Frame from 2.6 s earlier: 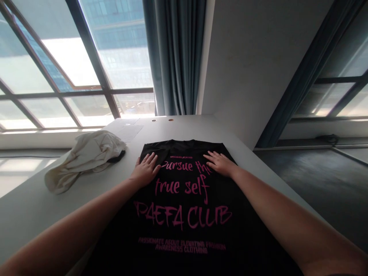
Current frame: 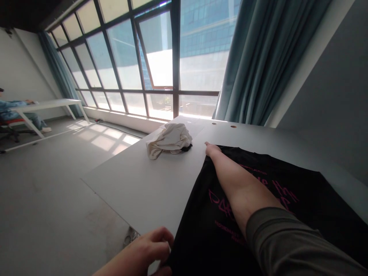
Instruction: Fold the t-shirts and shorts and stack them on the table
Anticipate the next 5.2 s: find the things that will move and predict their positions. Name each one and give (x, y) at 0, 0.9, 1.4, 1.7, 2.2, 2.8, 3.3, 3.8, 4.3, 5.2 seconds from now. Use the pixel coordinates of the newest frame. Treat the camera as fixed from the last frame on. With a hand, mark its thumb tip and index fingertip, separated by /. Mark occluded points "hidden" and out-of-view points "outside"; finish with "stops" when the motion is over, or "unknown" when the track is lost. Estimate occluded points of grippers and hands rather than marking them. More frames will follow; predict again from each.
black t-shirt with pink lettering: (256, 205) (285, 233) (278, 224) (276, 220) (276, 222) (277, 226) (264, 215) (255, 202) (276, 206) (293, 216)
left hand: (173, 272)/(174, 275) outside outside/(268, 268) (241, 269)/(247, 247) (236, 235)/(238, 217) (243, 165)/(242, 162) (231, 159)/(230, 152) (226, 153)/(225, 147) (261, 210)/(266, 202) outside
right hand: (204, 150)/(206, 144) (254, 162)/(254, 160) (252, 162)/(253, 158) (252, 161)/(254, 157) (265, 167)/(264, 162) (342, 207)/(332, 198) (322, 192)/(309, 184) (310, 179)/(302, 174) (327, 210)/(317, 190) outside/(360, 228)

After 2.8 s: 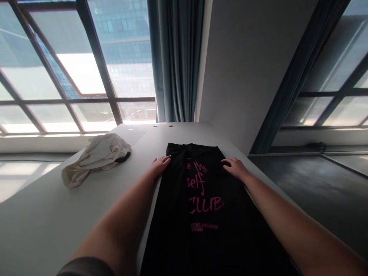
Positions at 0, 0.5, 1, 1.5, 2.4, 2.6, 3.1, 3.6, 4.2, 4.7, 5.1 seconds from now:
black t-shirt with pink lettering: (199, 196) (193, 191) (187, 184) (191, 182) (194, 186) (194, 184) (191, 183) (184, 183) (173, 181) (171, 180) (168, 180)
left hand: (170, 159)/(171, 156) (165, 156)/(164, 150) (161, 151)/(160, 146) (178, 192)/(183, 183) outside/(281, 267) (284, 275)/(298, 271) (281, 262)/(285, 256) (245, 273)/(234, 265) (185, 266)/(187, 257) (182, 259)/(182, 254) (163, 225)/(169, 218)
right hand: (225, 165)/(222, 162) (217, 160)/(212, 157) (211, 154)/(207, 152) (216, 171)/(212, 160) (230, 175)/(226, 175) (232, 171)/(227, 174) (213, 149)/(208, 151) (198, 138)/(195, 141) (172, 155)/(174, 150) (176, 157)/(173, 155) (188, 189)/(181, 190)

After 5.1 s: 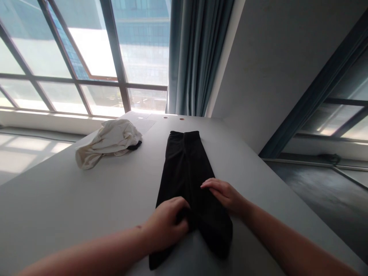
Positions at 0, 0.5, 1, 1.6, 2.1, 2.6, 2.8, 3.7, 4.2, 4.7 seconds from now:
black t-shirt with pink lettering: (187, 176) (191, 176) (191, 177) (193, 176) (194, 179) (196, 183) (194, 180) (193, 180) (195, 181) (198, 199)
left hand: (183, 223)/(188, 216) (183, 243)/(190, 205) (162, 259)/(187, 243) (171, 201)/(179, 197) (171, 242)/(176, 248) (181, 205)/(179, 197) (170, 185)/(171, 179) (179, 195)/(182, 182) (165, 226)/(166, 216) (150, 250)/(161, 252)
right hand: (209, 189)/(199, 188) (211, 225)/(193, 206) (248, 254)/(215, 255) (248, 243)/(231, 251) (254, 247)/(236, 255) (231, 211)/(223, 210) (219, 188)/(215, 184) (211, 198)/(203, 188) (229, 219)/(234, 212) (254, 265)/(250, 253)

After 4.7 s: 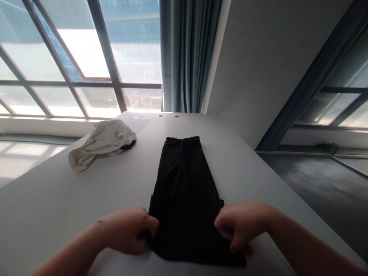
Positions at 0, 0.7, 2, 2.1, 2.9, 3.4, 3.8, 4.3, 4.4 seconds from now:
black t-shirt with pink lettering: (186, 193) (185, 195) (185, 192) (185, 193) (185, 189) (184, 202) stops
left hand: (139, 244)/(149, 245) (165, 143)/(165, 141) (167, 140)/(167, 136) (167, 140)/(166, 137) (161, 135)/(160, 132) (153, 183)/(158, 184) (156, 172)/(159, 175) (177, 174)/(179, 162) (176, 174)/(179, 162)
right hand: (237, 251)/(234, 240) (202, 147)/(202, 147) (195, 139)/(197, 134) (194, 140)/(196, 136) (200, 138)/(199, 138) (215, 184)/(210, 184) (216, 177)/(210, 183) (191, 172)/(189, 160) (191, 173)/(188, 160)

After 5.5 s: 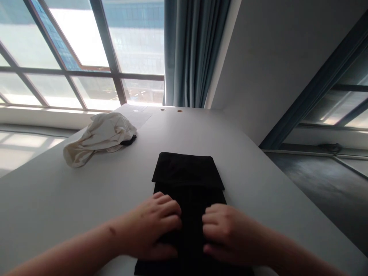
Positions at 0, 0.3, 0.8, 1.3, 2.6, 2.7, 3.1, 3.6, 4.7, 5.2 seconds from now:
black t-shirt with pink lettering: (191, 204) (190, 201) (189, 193) (192, 199) (194, 205) (194, 205) (191, 204) (193, 204) (194, 196) (224, 165)
left hand: (172, 247)/(177, 228) (166, 264)/(176, 251) (160, 212)/(175, 206) (165, 218)/(165, 218) (163, 184)/(171, 178) (173, 204)/(184, 191) (175, 199)/(178, 181) (163, 182)/(167, 172) (161, 176)/(160, 175) (160, 182)/(161, 177)
right hand: (205, 243)/(210, 238) (208, 267)/(209, 266) (229, 233)/(197, 215) (245, 239)/(234, 244) (218, 175)/(216, 175) (215, 186)/(209, 185) (201, 194)/(196, 178) (209, 181)/(209, 179) (212, 175)/(208, 173) unknown

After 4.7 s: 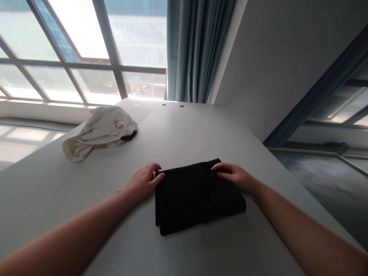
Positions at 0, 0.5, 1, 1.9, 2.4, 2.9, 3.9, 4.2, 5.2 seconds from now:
black t-shirt with pink lettering: (197, 195) (232, 159) (248, 143) (242, 132) (242, 132) (242, 131) (244, 131) (243, 132) (246, 135)
left hand: (162, 173)/(161, 172) (161, 179)/(162, 174) (160, 181)/(162, 175) (162, 180)/(165, 174) (161, 180)/(165, 174) (160, 182)/(165, 175) (160, 181)/(166, 175) (159, 183)/(165, 176) (116, 139)/(108, 128)

